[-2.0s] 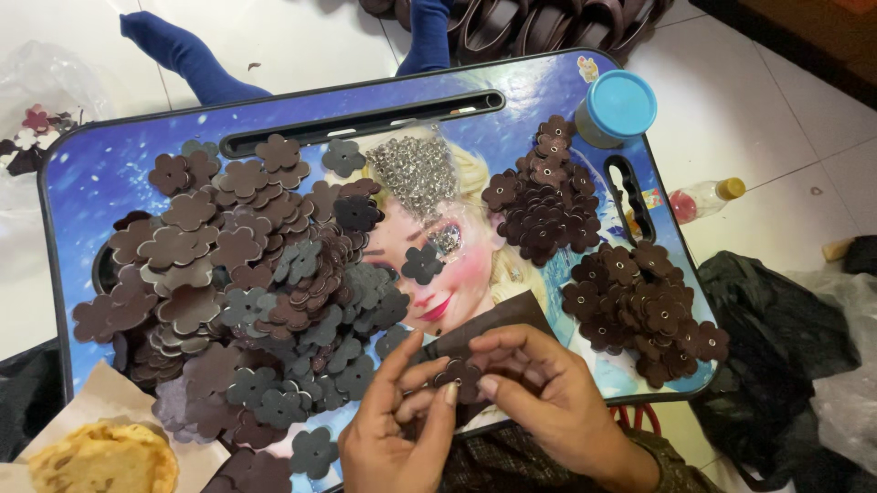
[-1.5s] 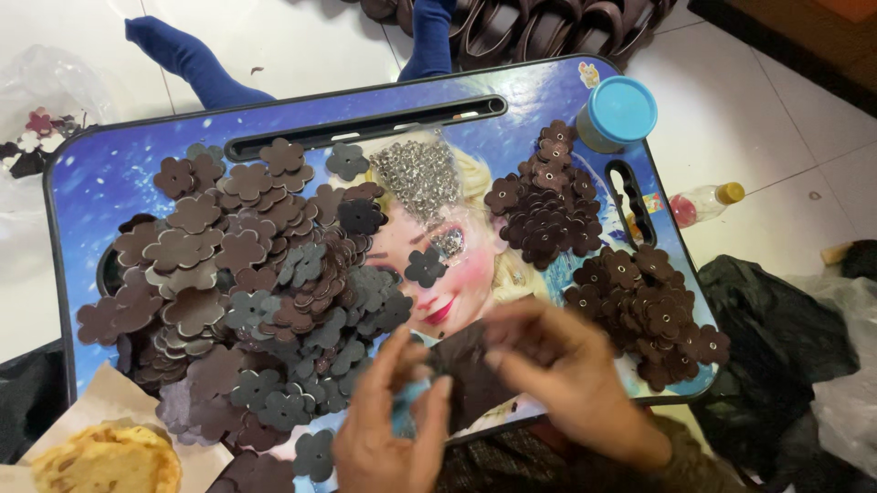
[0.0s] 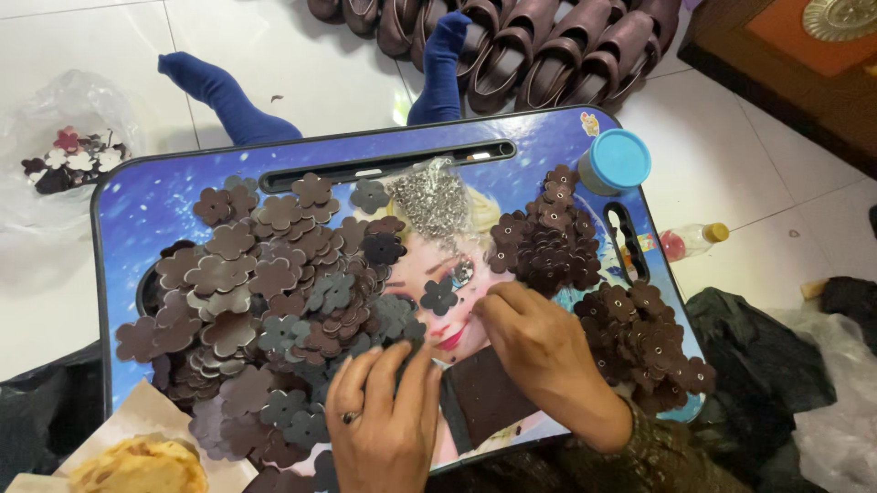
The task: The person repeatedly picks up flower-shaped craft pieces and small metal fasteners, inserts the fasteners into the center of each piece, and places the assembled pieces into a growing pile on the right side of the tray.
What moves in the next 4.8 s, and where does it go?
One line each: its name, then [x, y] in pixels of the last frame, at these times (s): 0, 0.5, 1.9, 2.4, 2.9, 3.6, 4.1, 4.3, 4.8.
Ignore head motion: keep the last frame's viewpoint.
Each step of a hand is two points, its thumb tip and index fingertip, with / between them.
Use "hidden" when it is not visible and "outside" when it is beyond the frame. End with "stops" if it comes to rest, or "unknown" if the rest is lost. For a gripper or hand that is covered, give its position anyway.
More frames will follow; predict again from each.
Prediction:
brown leather flower with grey back: [438, 296] [428, 300] [478, 364] [478, 366] [486, 373] [485, 405] [536, 356] hidden hidden
left hand: [436, 366]/[426, 346] [432, 336]/[427, 305] [454, 386]/[462, 365] [463, 394]/[469, 373] [461, 390]/[464, 367] [473, 422]/[472, 401] [447, 410]/[443, 378] [377, 393]/[374, 371] [421, 422]/[414, 391]
right hand: [486, 320]/[485, 311] [488, 380]/[482, 366] [492, 389]/[488, 378] [489, 391]/[490, 378] [496, 392]/[495, 344] [494, 427]/[482, 385] [516, 384]/[511, 339] [552, 320]/[572, 280] [495, 349]/[497, 332]

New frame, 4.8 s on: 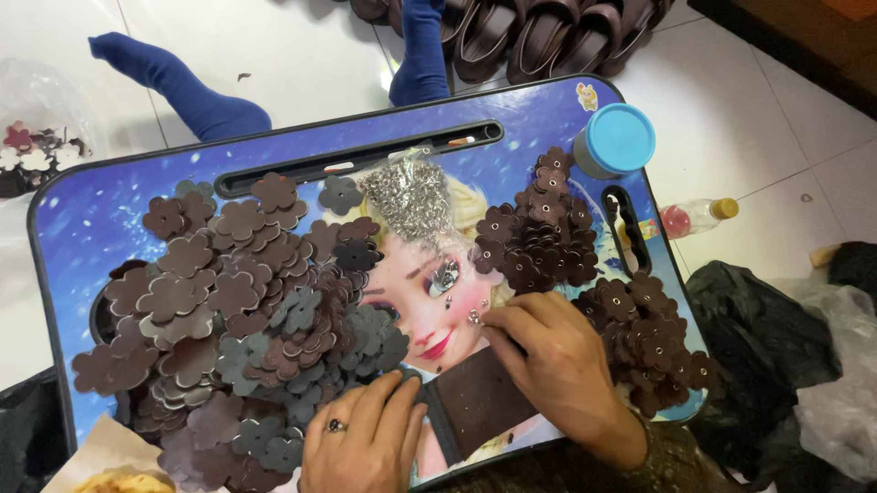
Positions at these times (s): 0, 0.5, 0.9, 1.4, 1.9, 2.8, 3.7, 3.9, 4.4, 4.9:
brown leather flower with grey back: [410, 382] [433, 398] [444, 396] [454, 392] [468, 391] [463, 407] [545, 210] stops
left hand: [417, 408]/[408, 378] [397, 396]/[405, 384] [414, 390]/[424, 381] [428, 390]/[436, 378] [460, 415]/[458, 387] [458, 417]/[452, 377] [416, 414]/[403, 387] [414, 411]/[401, 382] [416, 405]/[403, 381] [415, 409]/[402, 394]
right hand: [490, 335]/[492, 318] [488, 398]/[476, 379] [479, 415]/[472, 403] [472, 412]/[467, 396] [475, 401]/[479, 372] [475, 413]/[462, 374] [511, 315]/[515, 297] [478, 340]/[482, 323] [547, 253]/[559, 226] [598, 252]/[605, 228]

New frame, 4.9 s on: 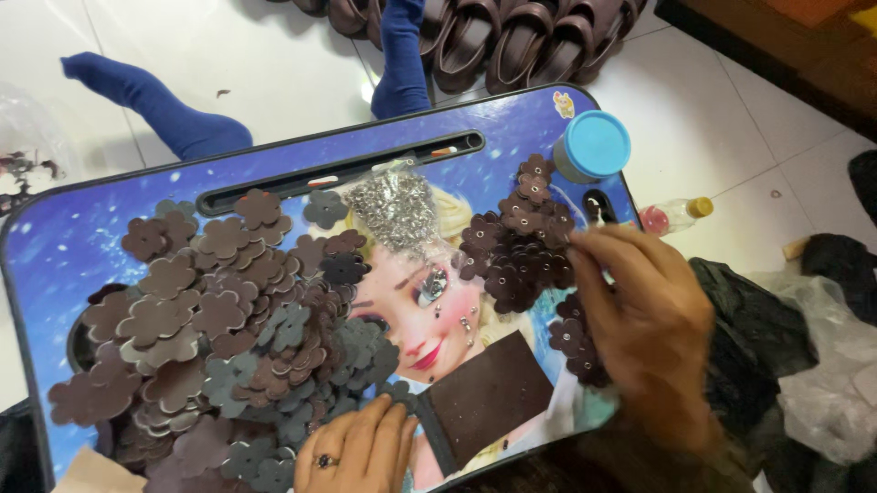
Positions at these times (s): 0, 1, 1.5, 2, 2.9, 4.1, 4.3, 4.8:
brown leather flower with grey back: [399, 397] [433, 418] [446, 402] [448, 402] [458, 410] [466, 436] [457, 430] [556, 264]
left hand: [406, 419]/[393, 404] [403, 432]/[402, 422] [416, 413]/[423, 406] [430, 421]/[425, 389] [443, 429]/[443, 405] [459, 452]/[443, 389] [451, 444]/[437, 386] [381, 389]/[371, 370]
right hand: [575, 255]/[580, 232] [475, 353]/[476, 336] [493, 407]/[488, 394] [478, 421]/[468, 404] [472, 424]/[471, 405] [479, 438]/[453, 399] [471, 437]/[451, 394] [546, 299]/[567, 249]

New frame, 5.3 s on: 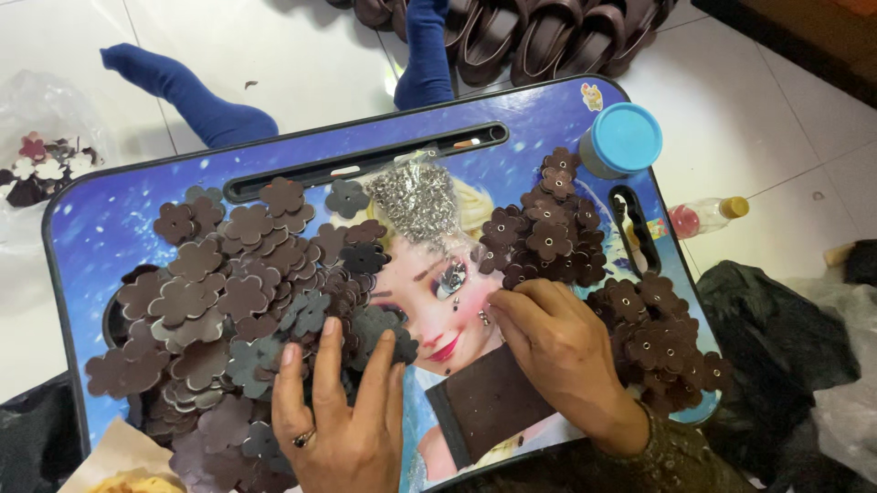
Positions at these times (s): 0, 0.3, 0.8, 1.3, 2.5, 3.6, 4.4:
brown leather flower with grey back: hidden [437, 374] [469, 403] [470, 391] [475, 385] [481, 408] [479, 419]
left hand: [394, 362]/[385, 340] [431, 403]/[433, 395] [452, 436]/[466, 428] [466, 425]/[440, 376] [465, 412]/[449, 379] [472, 415]/[451, 376] [471, 430]/[454, 385]
right hand: [494, 316]/[495, 299] [507, 354]/[504, 339] [515, 407]/[509, 394] [497, 409]/[487, 400] [495, 407]/[485, 389] [504, 405]/[486, 364] [499, 423]/[485, 373]

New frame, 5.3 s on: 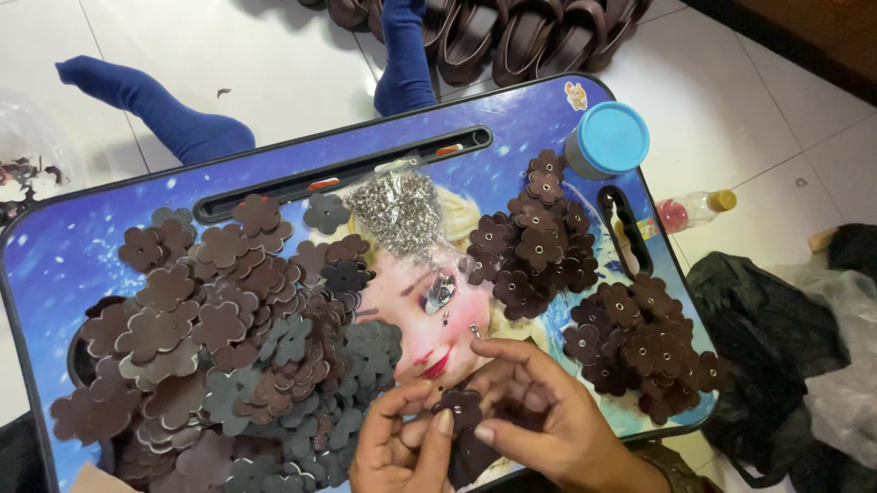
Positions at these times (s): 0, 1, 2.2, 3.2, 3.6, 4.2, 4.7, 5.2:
brown leather flower with grey back: [460, 411] [477, 433] [634, 349] hidden hidden hidden hidden hidden
brown leather flower with grey back: hidden hidden hidden [478, 426] [482, 421] [467, 400] [475, 401] [478, 410]
left hand: [441, 422]/[421, 393] [468, 439]/[442, 387] [356, 400]/[343, 389] [440, 422]/[437, 404] [475, 455]/[473, 422] [459, 422]/[441, 368] [460, 423]/[463, 400] [462, 427]/[466, 403]
right hand: [487, 428]/[478, 349] [493, 439]/[484, 372] [652, 353]/[654, 333] [491, 351]/[490, 335] [513, 405]/[518, 389] [491, 424]/[492, 410] [489, 419]/[491, 404] [491, 423]/[491, 389]

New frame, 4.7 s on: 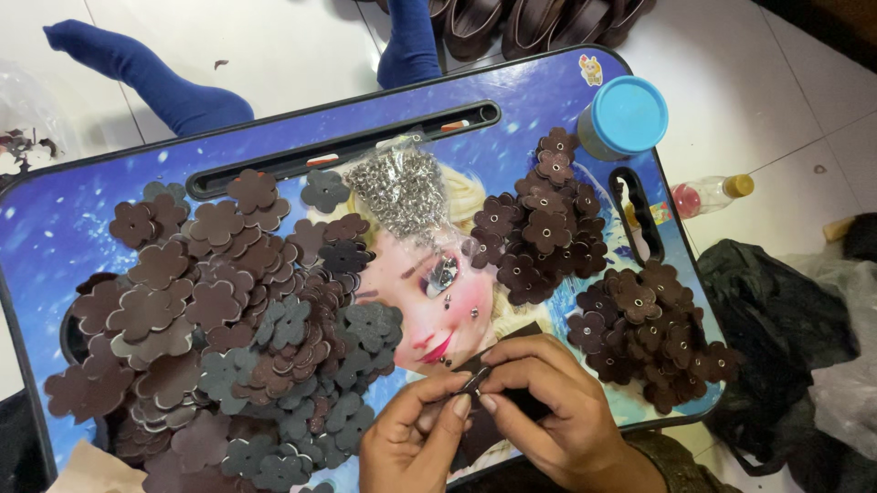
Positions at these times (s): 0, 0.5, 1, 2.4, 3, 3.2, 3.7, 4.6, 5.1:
brown leather flower with grey back: [476, 382] [478, 391] [476, 385] [477, 414] [554, 276] [589, 215] stops
brown leather flower: hidden hidden hidden hidden hidden hidden hidden [433, 373] [457, 374]
left hand: [460, 403]/[463, 381] [462, 408]/[466, 384] [460, 403]/[461, 374] [465, 413]/[468, 391] [371, 338]/[349, 309] [376, 342]/[349, 309] [379, 342]/[355, 313] [424, 396]/[396, 350] [444, 401]/[438, 368]
right hand: [489, 401]/[491, 386] [491, 405]/[492, 371] [498, 397]/[489, 357] [491, 418]/[481, 372] [559, 289]/[572, 253] [494, 325]/[484, 301] [483, 330]/[475, 312] [485, 403]/[482, 385] [477, 391]/[475, 374]

